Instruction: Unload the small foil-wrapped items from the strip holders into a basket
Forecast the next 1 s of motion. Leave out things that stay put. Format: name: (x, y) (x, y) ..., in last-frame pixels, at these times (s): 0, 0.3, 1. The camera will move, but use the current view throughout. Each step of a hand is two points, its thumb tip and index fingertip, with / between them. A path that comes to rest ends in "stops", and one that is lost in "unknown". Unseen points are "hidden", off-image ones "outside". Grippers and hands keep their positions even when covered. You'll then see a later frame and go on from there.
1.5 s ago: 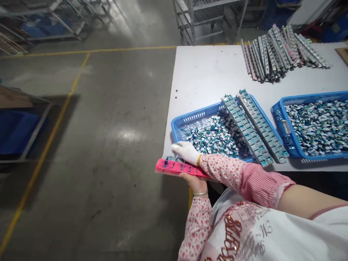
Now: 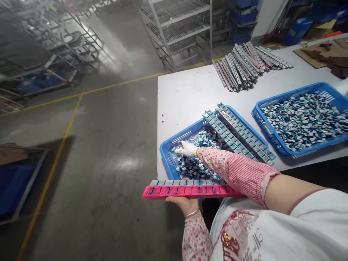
pink and grey pair of strip holders: (193, 190) (182, 176) (216, 145)
left hand: (164, 200)/(180, 179) (154, 176)/(170, 159) (220, 148)/(220, 149)
right hand: (175, 152)/(178, 147) (204, 182)/(195, 164) (245, 136)/(249, 130)

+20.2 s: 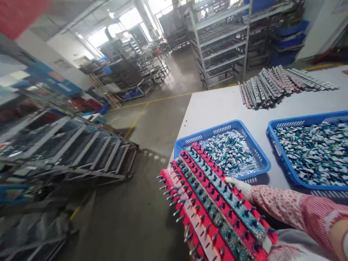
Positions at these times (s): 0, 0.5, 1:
bundle of loaded strip holders: (212, 207) (200, 162) (199, 155)
teal and pink pair of strip holders: (231, 194) (216, 156) (215, 149)
right hand: (223, 179)/(216, 187) (216, 151)/(212, 153) (223, 148)/(213, 152)

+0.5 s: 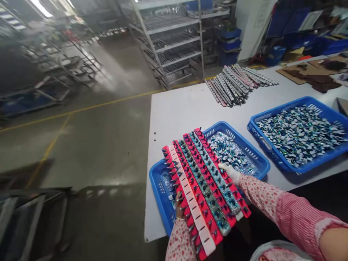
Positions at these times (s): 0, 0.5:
bundle of loaded strip holders: (202, 188) (197, 179)
teal and pink pair of strip holders: (219, 173) (214, 165)
right hand: (217, 167)/(211, 170) (223, 160)/(212, 168)

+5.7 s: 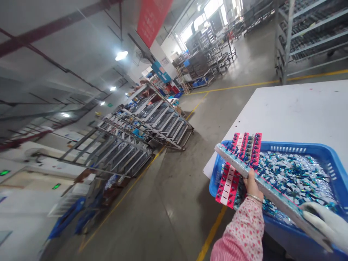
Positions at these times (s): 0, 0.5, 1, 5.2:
teal and pink pair of strip holders: (269, 194) (271, 194) (277, 195) (294, 204)
left hand: (252, 169)/(249, 169) (255, 170)/(251, 168) (253, 170)/(252, 168) (283, 177)/(282, 180)

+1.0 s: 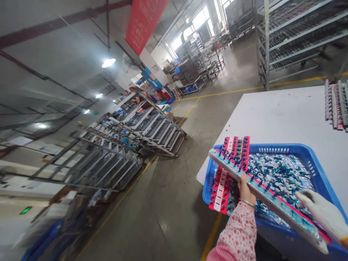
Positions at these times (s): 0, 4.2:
teal and pink pair of strip holders: (266, 196) (281, 204)
left hand: (243, 173)/(242, 171) (270, 178)/(270, 181)
right hand: (296, 193)/(295, 192) (288, 170)/(285, 175)

